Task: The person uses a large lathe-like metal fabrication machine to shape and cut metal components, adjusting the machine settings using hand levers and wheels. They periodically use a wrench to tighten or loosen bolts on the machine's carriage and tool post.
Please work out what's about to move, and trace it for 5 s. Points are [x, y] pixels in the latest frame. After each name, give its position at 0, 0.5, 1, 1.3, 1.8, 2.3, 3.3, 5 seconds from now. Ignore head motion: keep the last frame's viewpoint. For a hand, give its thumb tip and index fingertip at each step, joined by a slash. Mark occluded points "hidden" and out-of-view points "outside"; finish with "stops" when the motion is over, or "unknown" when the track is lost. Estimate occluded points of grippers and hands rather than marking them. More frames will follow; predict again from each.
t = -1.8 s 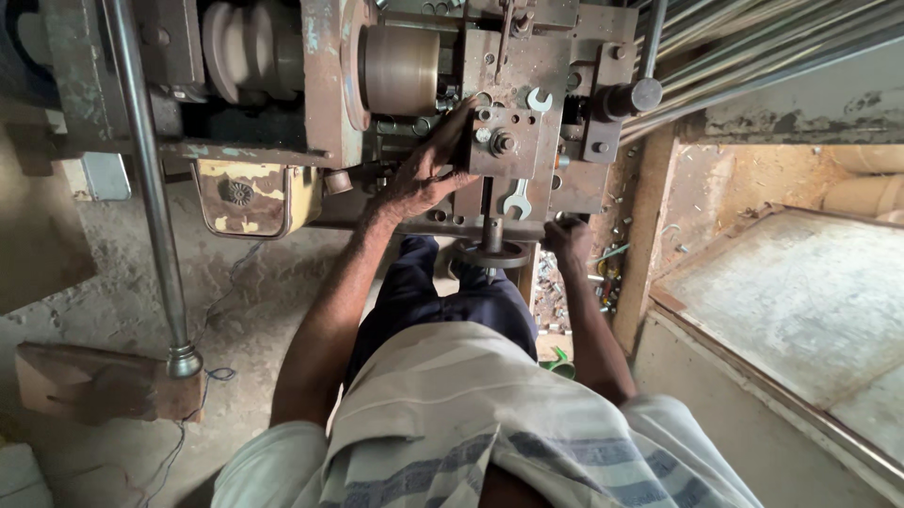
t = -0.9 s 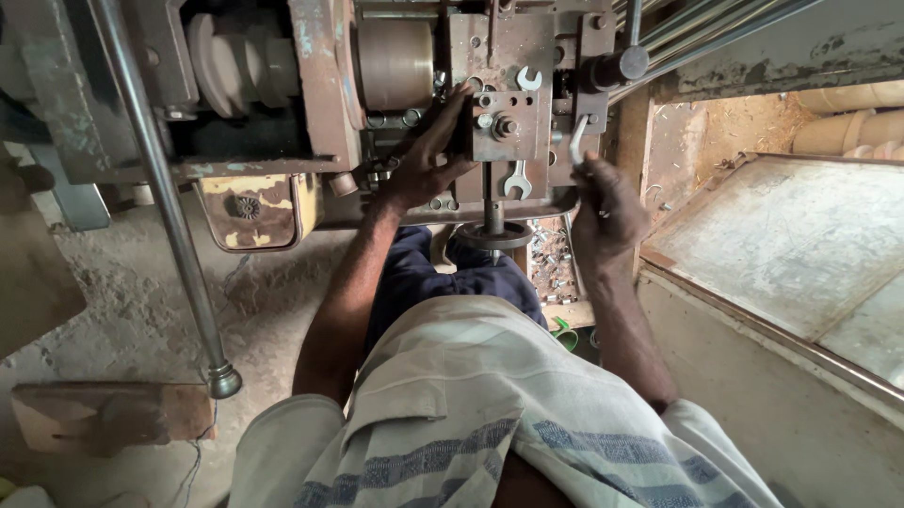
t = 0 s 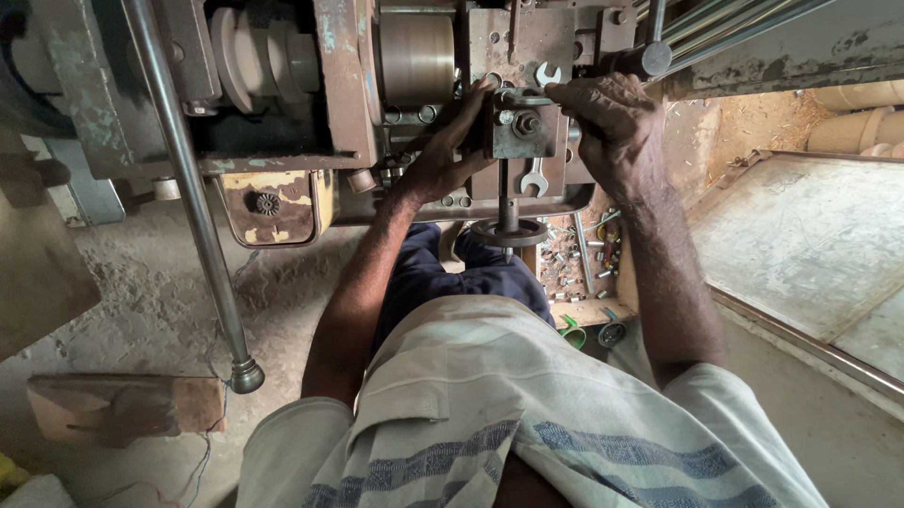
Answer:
L-shaped hex key: [542, 100] [541, 89] [542, 89] [563, 77] [553, 65] [546, 75] [525, 63] hidden
right hand: [592, 101]/[557, 96] [584, 62]/[552, 74] [571, 48]/[537, 72] [781, 146]/[716, 127] [703, 35]/[617, 24] outside outside unknown

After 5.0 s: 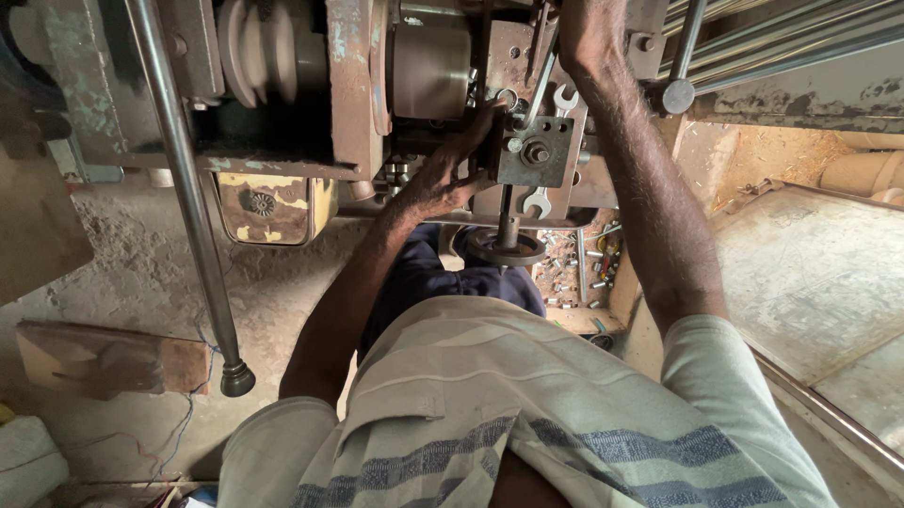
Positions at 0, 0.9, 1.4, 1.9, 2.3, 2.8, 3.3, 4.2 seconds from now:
L-shaped hex key: hidden hidden hidden hidden [563, 105] [568, 110] [568, 119] [541, 89]
left hand: [504, 180]/[495, 106] [504, 178]/[495, 103] [503, 178]/[490, 105] [498, 178]/[492, 104] [503, 178]/[493, 103] [505, 179]/[494, 104] [505, 176]/[496, 101] [494, 176]/[480, 122]

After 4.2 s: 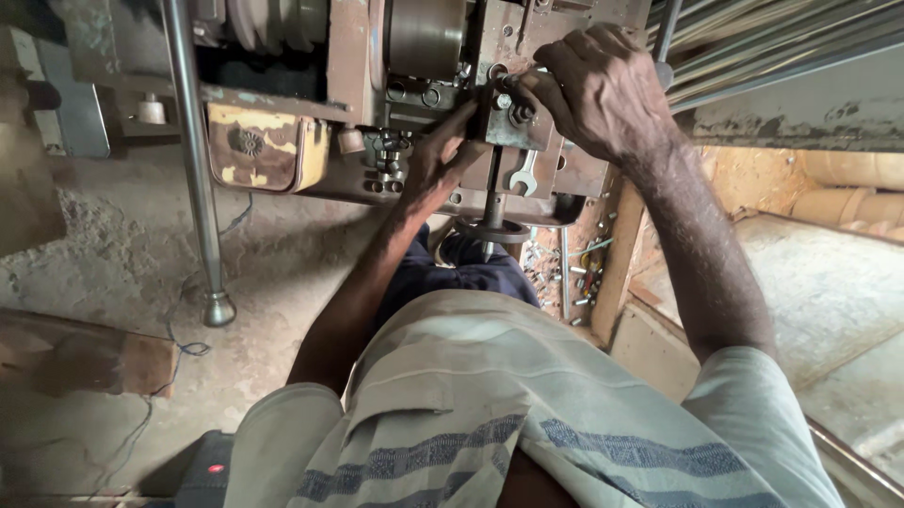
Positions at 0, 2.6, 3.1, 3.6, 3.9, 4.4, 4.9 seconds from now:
double open-ended steel wrench: [528, 158] [528, 158] [528, 158] [528, 158] [528, 158] [538, 113] [561, 163]
left hand: [485, 150]/[475, 101] [504, 131]/[481, 135] [479, 126]/[441, 106] [480, 122]/[462, 124] [480, 141]/[458, 111] [456, 163]/[462, 135] [438, 175]/[446, 158]

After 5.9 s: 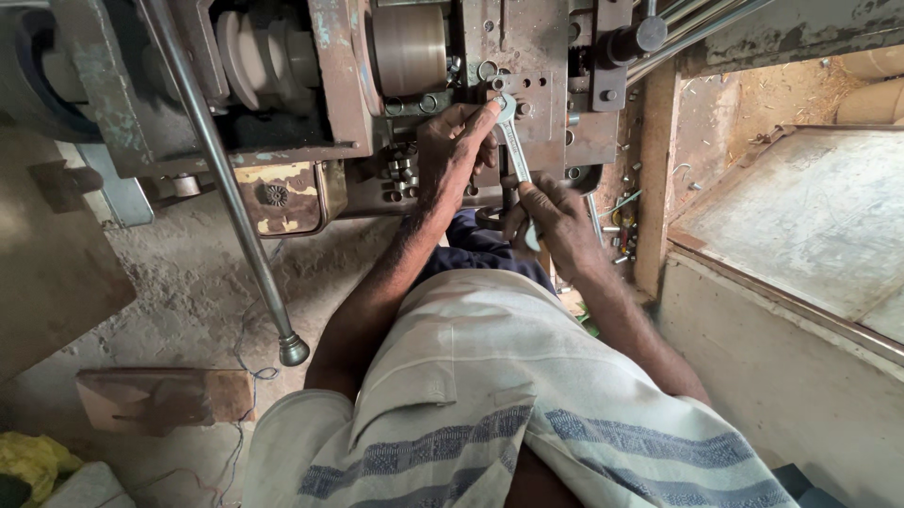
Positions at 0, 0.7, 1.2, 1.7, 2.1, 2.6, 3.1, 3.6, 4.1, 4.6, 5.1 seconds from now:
double open-ended steel wrench: [520, 167] [477, 199] [590, 188] [540, 182] [524, 178] [526, 165] [518, 167] [510, 167] [479, 166] [452, 161] [419, 181]
left hand: [494, 107]/[494, 119] [459, 174]/[458, 163] [498, 104]/[490, 91] [505, 107]/[500, 94] [473, 131]/[466, 104] [478, 119]/[477, 70] [496, 142]/[482, 67] [495, 137]/[483, 64] [488, 137]/[480, 69] [460, 134]/[479, 68] [463, 143]/[475, 69]
right hand: [526, 184]/[504, 187] [464, 221]/[448, 220] [569, 199]/[553, 202] [540, 201]/[521, 213] [525, 192]/[516, 215] [532, 176]/[523, 196] [516, 179]/[503, 200] [508, 179]/[497, 206] [463, 172]/[455, 196] [414, 164]/[421, 180] [402, 185]/[406, 212]

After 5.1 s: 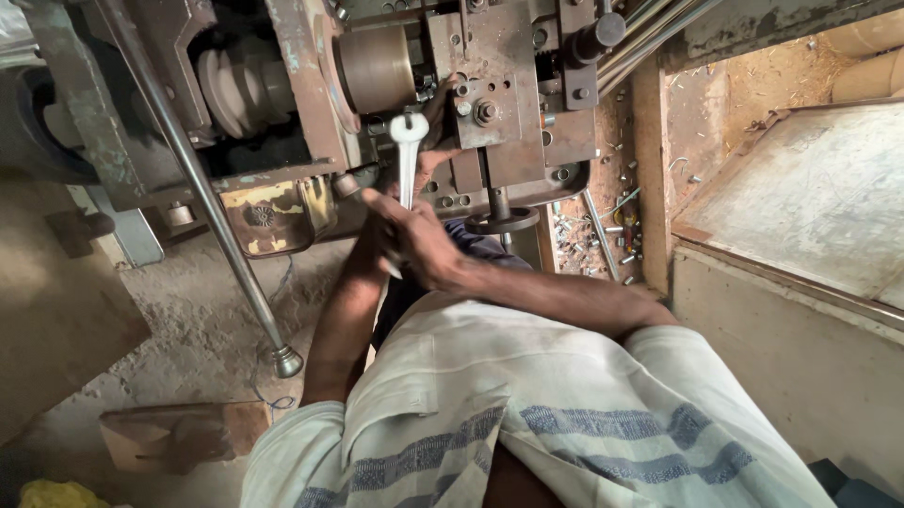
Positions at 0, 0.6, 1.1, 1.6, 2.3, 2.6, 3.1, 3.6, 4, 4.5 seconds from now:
double open-ended steel wrench: [405, 190] [500, 173] [495, 176] [481, 175] [591, 194] [544, 191] hidden hidden hidden hidden
long steel lever with rounded knob: [198, 183] [198, 183] [198, 183] [198, 183] [198, 183] [198, 183] [201, 154] [203, 134] [187, 138] [216, 192]
steel feed lever with round hub: [606, 8] [606, 8] [606, 8] [606, 8] [606, 8] [606, 8] [606, 8] outside outside [679, 122]
lathe carriage with square tool post: [486, 113] [486, 113] [486, 113] [486, 113] [486, 113] [486, 113] [486, 113] [480, 123] [457, 116] [467, 122]
left hand: [443, 151]/[451, 82] [411, 142]/[456, 83] [413, 147]/[453, 84] [471, 151]/[455, 84] [448, 181]/[438, 167] [429, 236]/[422, 215] [303, 265]/[222, 254] [284, 256]/[259, 253] [274, 258]/[243, 244] [300, 298]/[244, 268]
right hand: [387, 195]/[393, 221] [496, 158]/[506, 206] [475, 186]/[491, 205] [454, 215]/[472, 206] [578, 194]/[561, 196] [538, 200]/[528, 195] outside outside outside [687, 143]/[717, 162]

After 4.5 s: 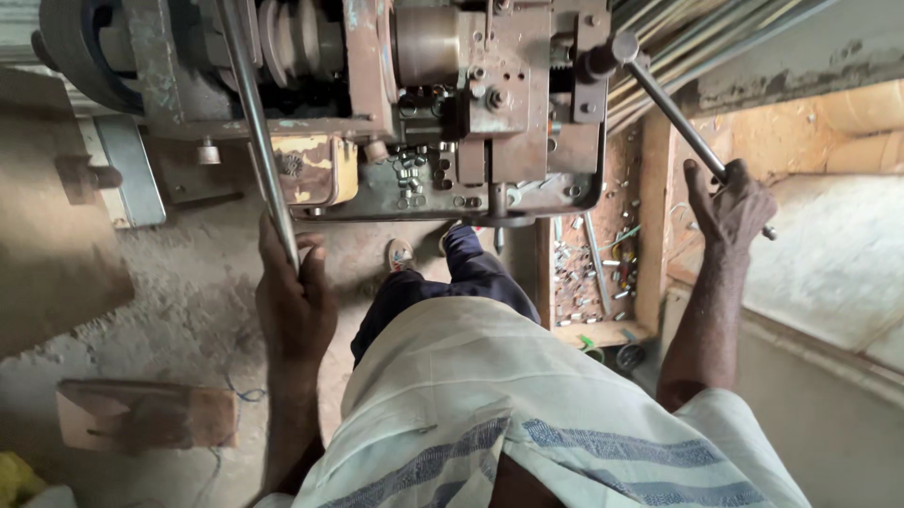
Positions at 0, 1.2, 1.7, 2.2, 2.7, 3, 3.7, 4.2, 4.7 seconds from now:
long steel lever with rounded knob: [256, 120] [182, 136] [140, 129] [136, 141] [158, 131] [160, 130] [149, 124] [142, 124] [125, 119]
steel feed lever with round hub: [692, 138] [639, 182] [629, 155] [649, 181] stops
dark metal handwheel: [499, 220] [499, 220] [499, 220] [499, 220] [499, 220] [505, 234] [500, 240] [498, 234] [505, 233]
lathe carriage with square tool post: [499, 102] [496, 119] [506, 99] [506, 99] [506, 99] [514, 99] [505, 111] [502, 97] [507, 79]
left hand: [315, 246]/[266, 205] [107, 307]/[137, 280] [18, 350]/[15, 334] [2, 400]/outside [6, 410]/outside [5, 377]/[17, 301] [17, 323]/[67, 301] outside/[57, 291] outside
right hand: [695, 166]/[722, 187] [635, 209]/[646, 232] [602, 172]/[635, 171] [597, 218]/[595, 219] [532, 258]/[531, 250] [491, 247]/[490, 241] [466, 251]/[463, 247] [463, 247]/[457, 238] [448, 268]/[457, 259]

